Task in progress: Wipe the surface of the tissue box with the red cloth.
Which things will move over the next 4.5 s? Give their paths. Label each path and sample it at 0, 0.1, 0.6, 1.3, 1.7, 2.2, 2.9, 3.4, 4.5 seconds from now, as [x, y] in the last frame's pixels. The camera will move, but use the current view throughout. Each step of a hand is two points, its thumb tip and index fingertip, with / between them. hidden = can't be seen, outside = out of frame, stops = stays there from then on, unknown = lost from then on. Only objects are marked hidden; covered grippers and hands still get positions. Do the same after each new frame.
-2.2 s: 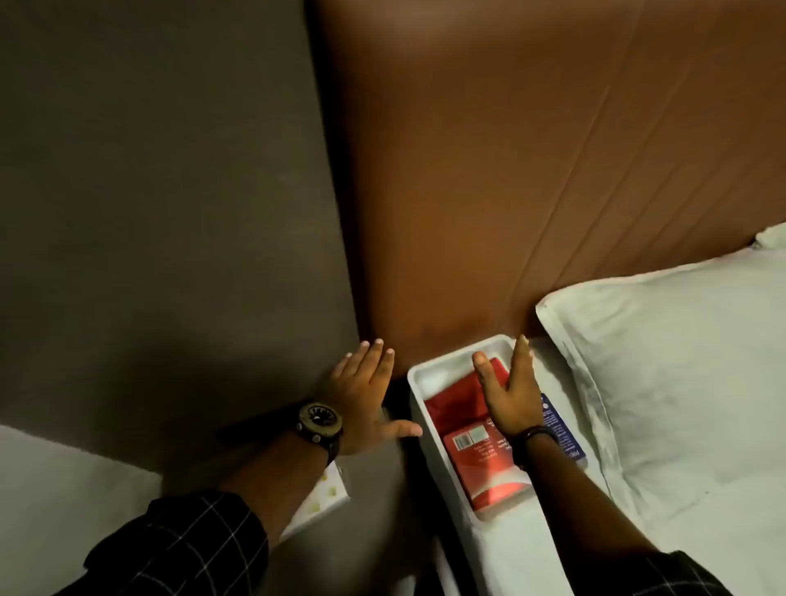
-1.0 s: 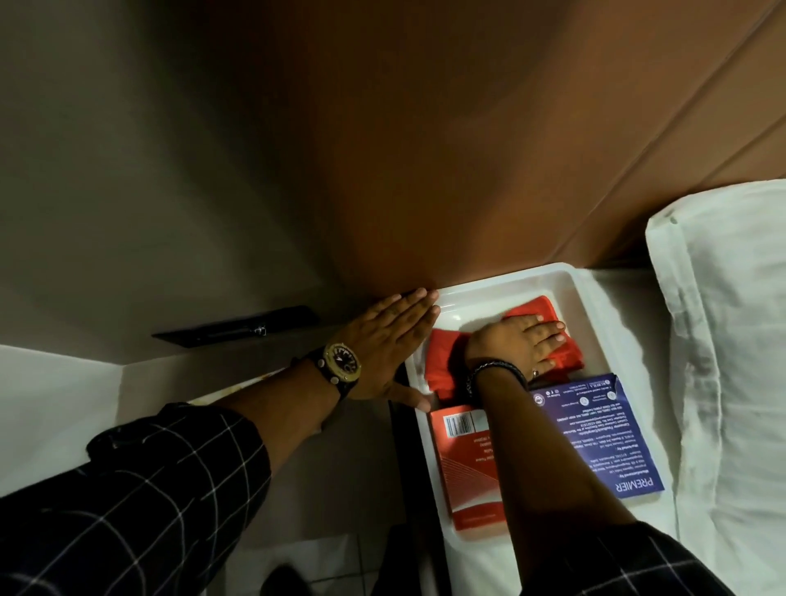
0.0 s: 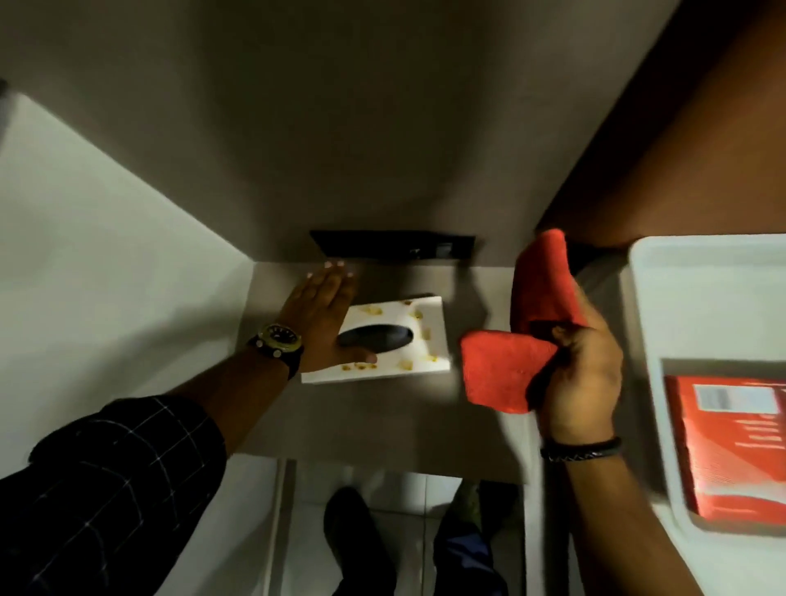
red cloth: [528, 334] [483, 341] [417, 321] [415, 318] [386, 335] [395, 327] [400, 321] [388, 328] [420, 317]
left hand: [375, 355]/[350, 270] [367, 362]/[345, 282] [346, 375]/[334, 294] stops
right hand: [544, 313]/[553, 255] [498, 331]/[496, 274] [400, 345]/[416, 305] [391, 341]/[410, 306] [359, 369]/[371, 330] [362, 319]/[377, 286] [370, 337]/[382, 302] [353, 326]/[371, 292] [397, 319]/[416, 286]

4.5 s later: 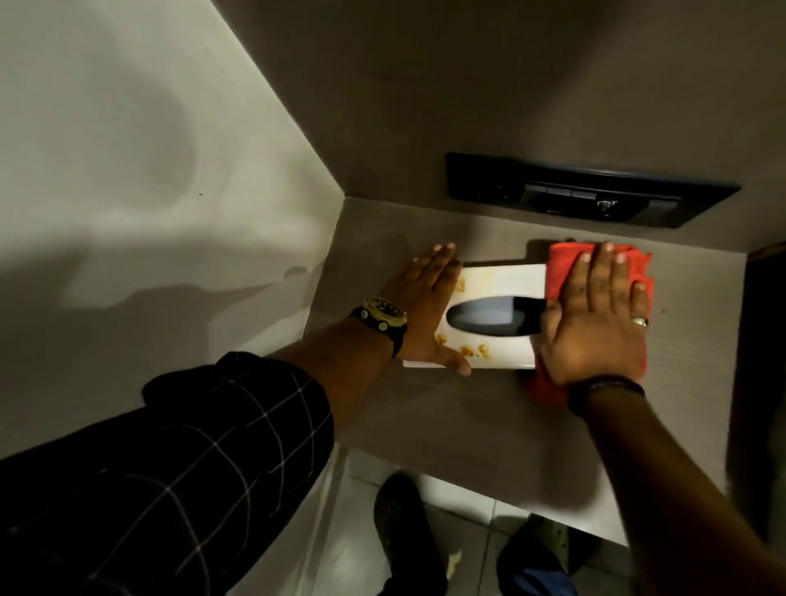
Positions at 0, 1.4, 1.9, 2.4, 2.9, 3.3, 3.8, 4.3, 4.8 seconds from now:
red cloth: [593, 307] [542, 306] [524, 315] [529, 306] [480, 319] [431, 320] [429, 335] [442, 321] [447, 326]
white tissue box cover with oval slot: [501, 316] [502, 319] [496, 317] [470, 315] [532, 325] [513, 321] [512, 327] stops
left hand: [467, 366]/[455, 251] [469, 369]/[459, 255] [466, 365]/[456, 253] [580, 369]/[557, 282] [504, 332]/[506, 275] [446, 321]/[444, 256] [452, 342]/[443, 281] [457, 292]/[436, 244] [483, 320]/[443, 264]
right hand: [553, 305]/[588, 260] [508, 332]/[514, 280] [482, 313]/[506, 266] [591, 289]/[628, 249] [605, 299]/[651, 266] [603, 299]/[652, 267] [599, 302]/[647, 267] [599, 302]/[642, 265] [598, 300]/[639, 264]

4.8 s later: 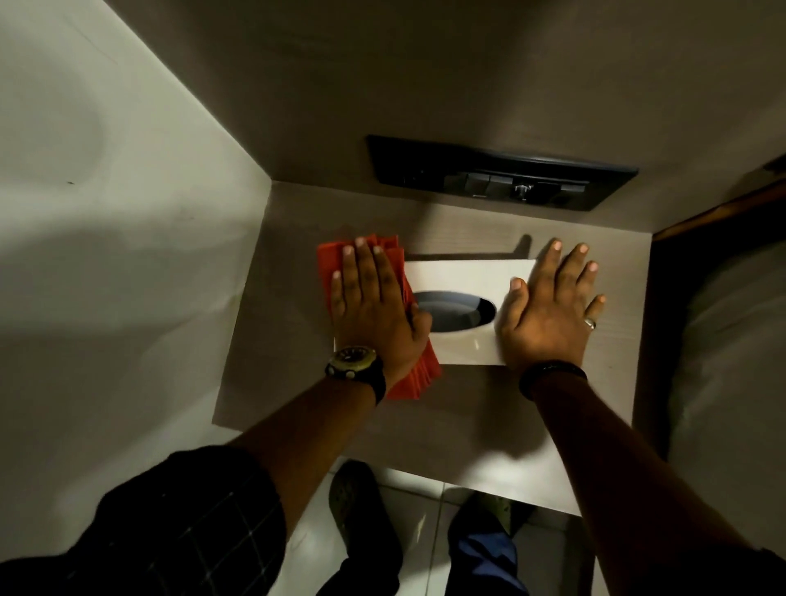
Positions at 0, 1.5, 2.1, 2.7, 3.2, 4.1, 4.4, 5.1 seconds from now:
red cloth: [378, 313] [376, 309] [417, 295] [443, 292] [377, 309] [440, 309] [479, 308] [494, 315]
white tissue box cover with oval slot: [448, 311] [450, 312] [455, 314] [470, 314] [450, 310] [390, 303] [418, 315] [429, 315]
left hand: [413, 307]/[373, 251] [398, 308]/[365, 259] [423, 333]/[413, 279] [457, 323]/[440, 267] [406, 306]/[372, 244] [384, 326]/[365, 263] stops
right hand: [520, 282]/[557, 245] [521, 283]/[560, 246] [522, 282]/[557, 246] [524, 283]/[558, 249] [522, 282]/[558, 248] [454, 283]/[492, 242] [421, 324]/[451, 273] [449, 327]/[484, 279]

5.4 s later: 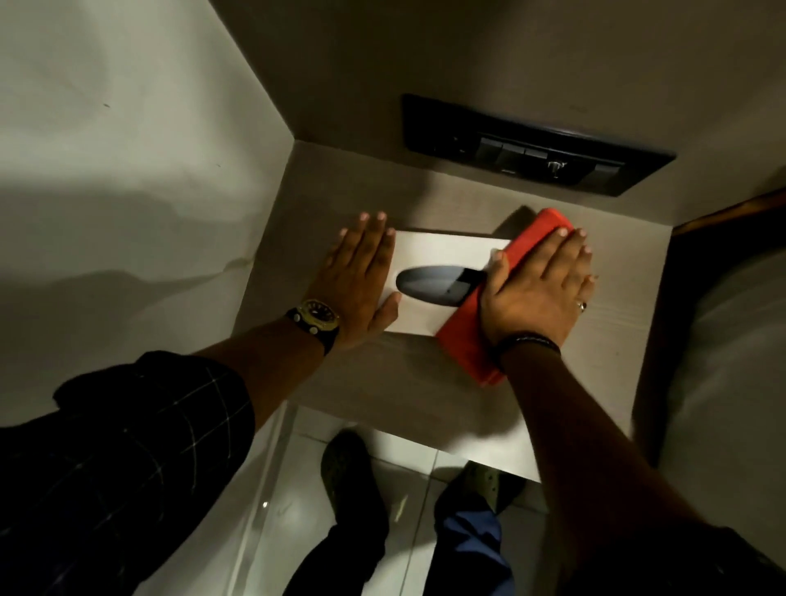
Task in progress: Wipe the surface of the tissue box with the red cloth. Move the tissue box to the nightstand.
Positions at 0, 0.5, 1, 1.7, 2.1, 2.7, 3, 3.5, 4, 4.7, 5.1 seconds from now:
red cloth: [501, 297] [504, 289] [662, 356] outside outside outside outside stops
white tissue box cover with oval slot: [445, 285] [444, 287] [503, 275] [503, 275] [503, 275] [503, 275] [503, 275] [457, 287] [468, 274] [464, 278] [487, 266]
left hand: [396, 291]/[386, 231] [395, 293]/[386, 232] [464, 306]/[461, 221] outside outside outside outside [371, 285]/[370, 304] [389, 246]/[387, 250] [389, 251]/[381, 246] [398, 236]/[397, 239]
right hand: [505, 254]/[566, 232] [488, 285]/[516, 242] outside outside outside outside outside [568, 288]/[556, 305] [555, 304]/[542, 311] [554, 304]/[549, 310] [596, 291]/[598, 307]

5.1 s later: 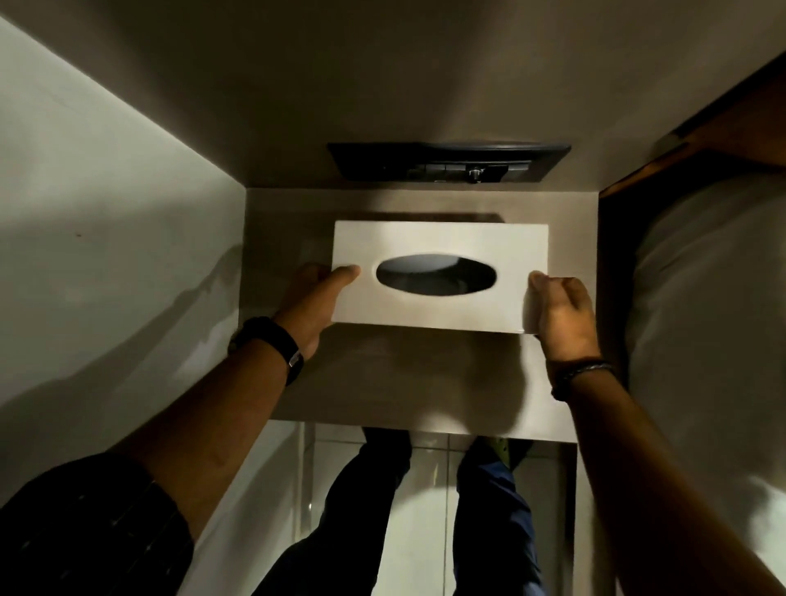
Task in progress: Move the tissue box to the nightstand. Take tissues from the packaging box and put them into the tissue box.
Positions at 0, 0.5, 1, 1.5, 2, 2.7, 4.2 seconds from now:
white tissue box cover with oval slot: [437, 275] [414, 401] [423, 353] [420, 363] stops
left hand: [355, 266]/[355, 268] [338, 395]/[335, 390] [354, 341]/[351, 343] [349, 357]/[343, 362] [381, 364]/[365, 347] outside unknown
right hand: [534, 274]/[537, 288] [505, 403]/[502, 403] [507, 359]/[501, 357] [503, 367]/[497, 365] [600, 373]/[590, 365] outside unknown

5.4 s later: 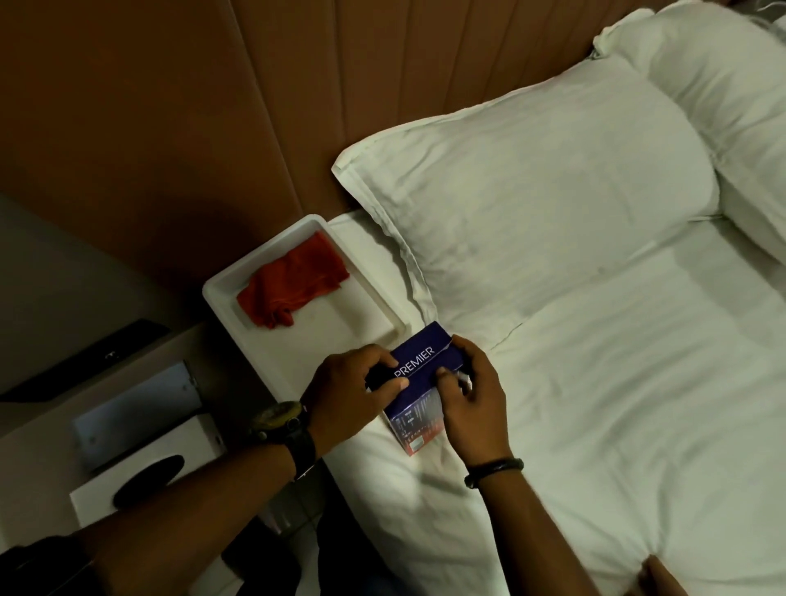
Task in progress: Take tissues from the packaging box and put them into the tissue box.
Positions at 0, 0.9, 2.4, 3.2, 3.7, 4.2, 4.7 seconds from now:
red and blue Premier tissue carton: [418, 383] [431, 405] [435, 420] [419, 393] [402, 403] [390, 402] [390, 411]
stack of white tissues: hidden hidden [425, 411] [405, 392] [401, 405] [390, 411] [389, 415]
left hand: [403, 378]/[389, 357] [416, 374]/[412, 382] [416, 493]/[392, 391] [396, 434]/[376, 368] [395, 447]/[382, 365] [392, 439]/[372, 362] [386, 443]/[375, 371]
right hand: [443, 371]/[450, 339] [448, 396]/[438, 382] [489, 369]/[487, 396] [468, 399]/[452, 371] [423, 428]/[400, 350] [418, 394]/[419, 391] [415, 417]/[405, 397]

